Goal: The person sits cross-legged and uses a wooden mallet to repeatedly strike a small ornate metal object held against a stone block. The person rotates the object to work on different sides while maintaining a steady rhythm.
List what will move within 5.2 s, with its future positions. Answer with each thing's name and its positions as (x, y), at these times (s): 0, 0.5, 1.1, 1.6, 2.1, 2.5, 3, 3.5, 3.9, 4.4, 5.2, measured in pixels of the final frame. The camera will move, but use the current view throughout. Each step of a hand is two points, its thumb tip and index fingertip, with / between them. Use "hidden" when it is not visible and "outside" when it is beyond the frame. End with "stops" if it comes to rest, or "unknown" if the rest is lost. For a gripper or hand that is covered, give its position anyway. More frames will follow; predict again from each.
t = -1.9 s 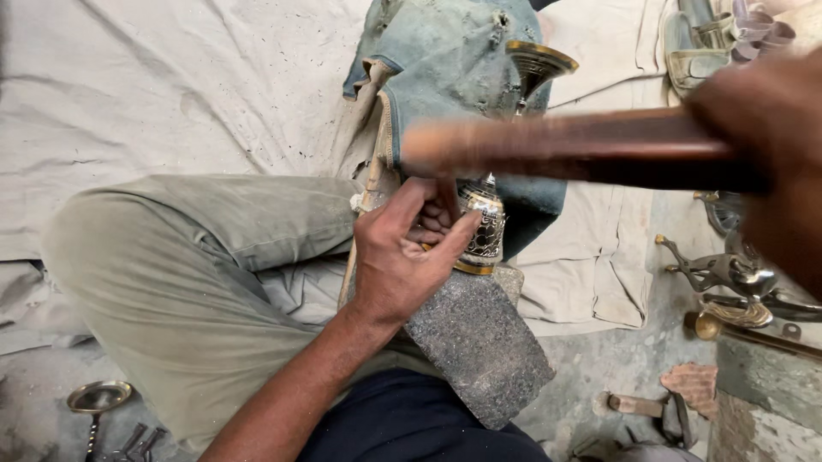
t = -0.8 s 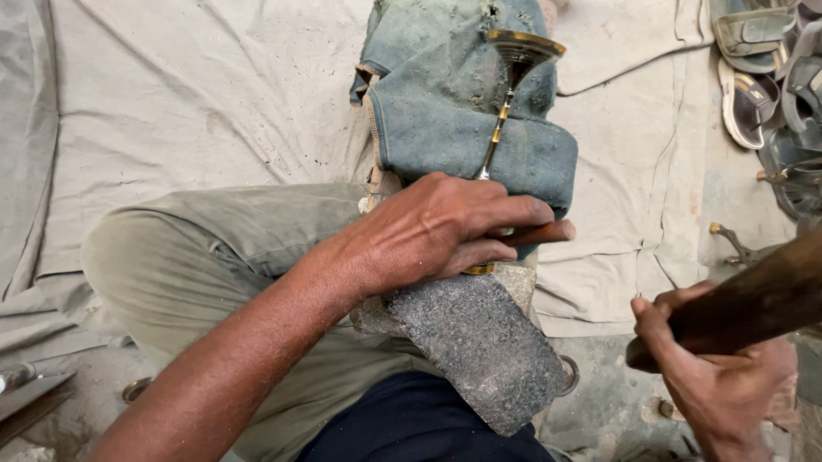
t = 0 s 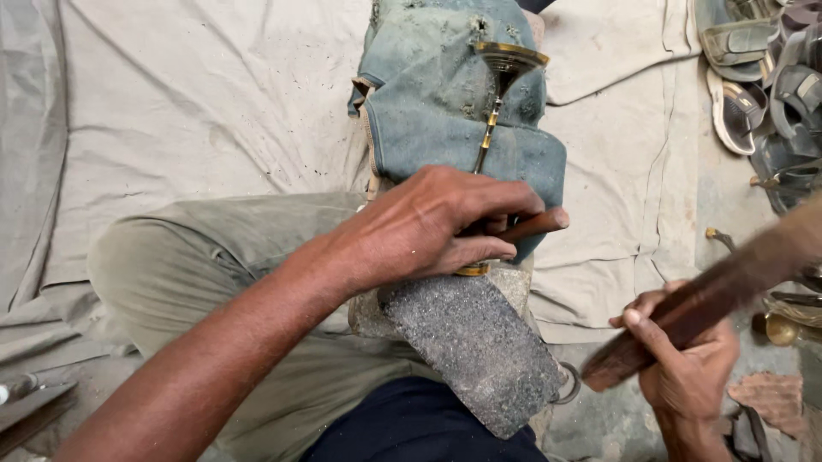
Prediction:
wooden mallet stick: (713, 295) (666, 261) (647, 256) (658, 254) (714, 255) (677, 267) (759, 284) (735, 361) (632, 307) (689, 254) (556, 168)
small metal chisel: (527, 228) (527, 235) (529, 234) (530, 231) (533, 231) (535, 234) (536, 236) (483, 198) (395, 201) (444, 210) (448, 208)
left hand: (519, 260)/(534, 220) (513, 265)/(526, 229) (510, 266)/(535, 225) (513, 265)/(537, 221) (514, 261)/(543, 215) (514, 261)/(544, 213) (514, 262)/(547, 212) (469, 233)/(485, 179) (412, 225)/(396, 171) (468, 223)/(446, 186) (469, 221)/(451, 177)
right hand: (636, 318)/(666, 298) (619, 315)/(634, 300) (626, 299)/(642, 286) (640, 301)/(658, 283) (642, 305)/(659, 290) (643, 309)/(663, 285) (644, 304)/(667, 296) (604, 327)/(634, 313) (532, 327)/(537, 310) (611, 284)/(638, 256) (651, 211)/(656, 154)

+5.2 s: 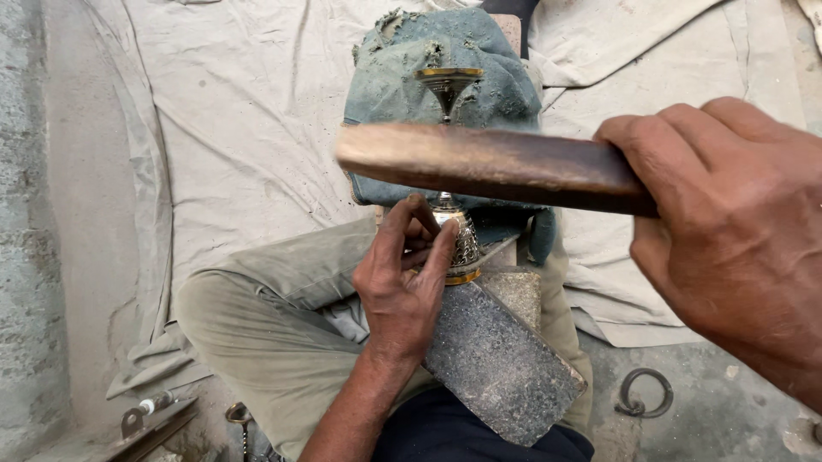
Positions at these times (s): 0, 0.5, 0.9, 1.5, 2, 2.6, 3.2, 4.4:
wooden mallet stick: (514, 167) (483, 161) (494, 163) (514, 154) (507, 174) (530, 115) (548, 102) (728, 318)
small metal chisel: (429, 222) (436, 220) (441, 216) (449, 216) (456, 219) (463, 220) (466, 219) (355, 258)
left hand: (455, 230)/(424, 193) (457, 230)/(430, 192) (459, 233)/(434, 191) (464, 237)/(444, 192) (468, 239)/(451, 191) (470, 242)/(458, 193) (473, 243)/(467, 191) (372, 273)/(361, 247)
right hand: (630, 193)/(616, 132) (629, 211)/(628, 159) (618, 187)/(615, 152) (641, 207)/(649, 170) (643, 215)/(632, 181) (607, 195)/(616, 159) (588, 194)/(594, 153) (619, 342)/(628, 341)

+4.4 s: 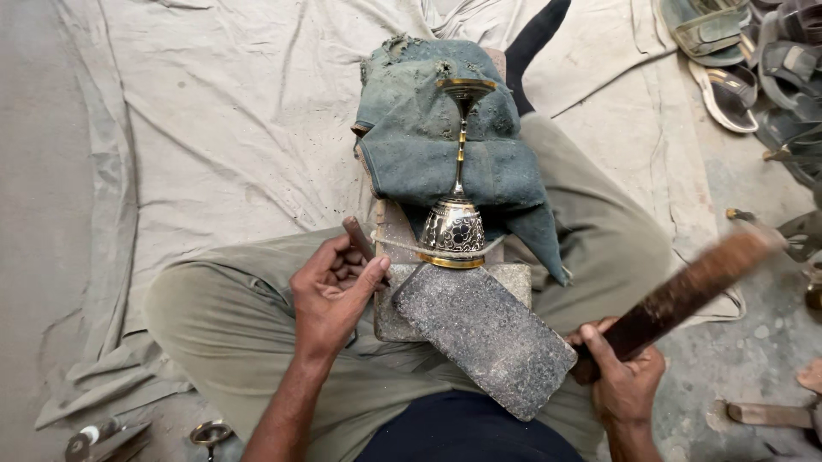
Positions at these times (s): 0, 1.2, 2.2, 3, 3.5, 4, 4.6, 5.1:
wooden mallet stick: (674, 302) (714, 268) (732, 190) (659, 255) (745, 265) (736, 276) (750, 282) (756, 319)
small metal chisel: (365, 248) (488, 218) (503, 228) (509, 228) (514, 231) (516, 235) stops
left hand: (381, 261)/(370, 237) (489, 243)/(494, 197) (492, 251)/(507, 204) (497, 253)/(519, 205) (500, 254)/(526, 213) (499, 256)/(532, 216) (501, 258)/(538, 223) (503, 254)/(543, 221)
right hand: (590, 329)/(597, 327) (636, 326)/(653, 292) (681, 277)/(681, 246) (675, 297)/(673, 272) (670, 306)/(683, 298) (660, 301)/(671, 292) (653, 309)/(673, 291) (666, 312)/(683, 302)

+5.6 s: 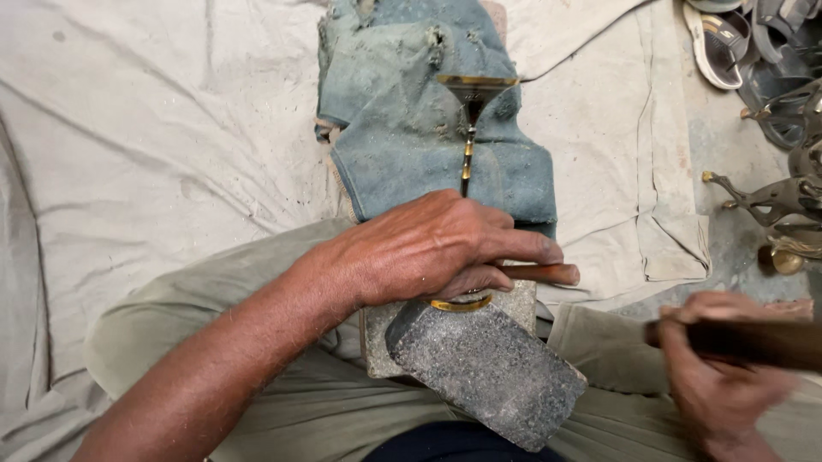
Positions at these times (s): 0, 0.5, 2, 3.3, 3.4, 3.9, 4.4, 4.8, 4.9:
wooden mallet stick: (751, 343) (716, 238) (445, 128) (443, 124) (499, 185) (475, 163) (529, 146) (708, 181) (712, 181)
small metal chisel: (532, 273) (425, 225) (433, 252) (433, 235) (431, 237) (435, 236) (433, 240) (489, 210) (493, 215)
left hand: (514, 288)/(567, 255) (444, 246)/(425, 200) (460, 253)/(430, 233) (459, 248)/(433, 212) (459, 250)/(432, 214) (459, 248)/(435, 212) (463, 247)/(440, 213) (490, 250)/(498, 189) (490, 253)/(502, 192)
right hand: (660, 315)/(681, 316) (668, 296)/(679, 257) (658, 176)/(657, 112) (634, 194)/(612, 134) (639, 192)/(615, 137) (647, 193)/(617, 144) (649, 204)/(641, 146) (631, 273)/(654, 251) (627, 282)/(650, 254)

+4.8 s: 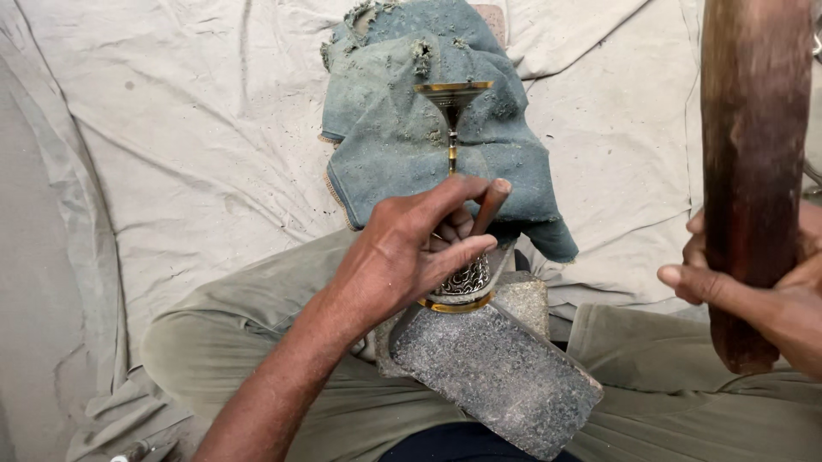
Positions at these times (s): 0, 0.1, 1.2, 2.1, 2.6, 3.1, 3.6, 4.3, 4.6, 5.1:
wooden mallet stick: (754, 167) (760, 166) (656, 229) (696, 190) (626, 232) (621, 212) (766, 141) (614, 195) (614, 193) (781, 145)
small metal chisel: (487, 213) (491, 217) (506, 223) (513, 227) (515, 227) (510, 223) (511, 216) stops
left hand: (491, 253)/(495, 191) (491, 256)/(499, 193) (497, 258)/(517, 201) (501, 264)/(516, 212) (500, 265)/(517, 215) (501, 258)/(511, 205) (499, 254)/(511, 196) stops
right hand: (667, 273)/(695, 248) (665, 283)/(692, 252) (676, 294)/(705, 272) (674, 310)/(691, 282) (678, 294)/(684, 262) (672, 274)/(684, 250) (660, 262)/(677, 233) (675, 261)/(685, 223) (669, 249)/(680, 224) (683, 256)/(700, 236)

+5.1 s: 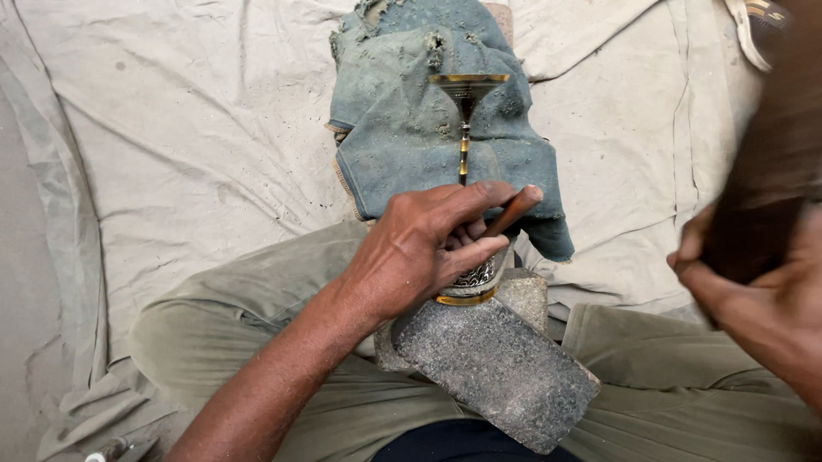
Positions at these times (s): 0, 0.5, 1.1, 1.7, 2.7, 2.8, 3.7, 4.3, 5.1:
wooden mallet stick: (771, 154) (782, 137) (656, 195) (609, 136) (793, 141) (752, 153) (714, 200) (788, 272) (770, 185)
small metal chisel: (511, 214) (509, 212) (449, 205) (441, 229) (506, 216) (503, 209) (524, 223) (507, 222) (514, 226)
left hand: (498, 250)/(513, 193) (498, 251)/(511, 192) (476, 244)/(464, 182) (466, 248)/(440, 209) (502, 257)/(514, 190) (504, 254)/(515, 187) (514, 262)/(531, 206) (505, 265)/(526, 201) (503, 265)/(519, 209)
right hand: (676, 258)/(692, 239) (701, 246)/(723, 221) (702, 272)/(702, 244) (705, 205)/(708, 161) (687, 258)/(709, 249) (684, 274)/(703, 261) (707, 290)/(709, 267) (738, 267)/(741, 258) (729, 269)/(730, 243)

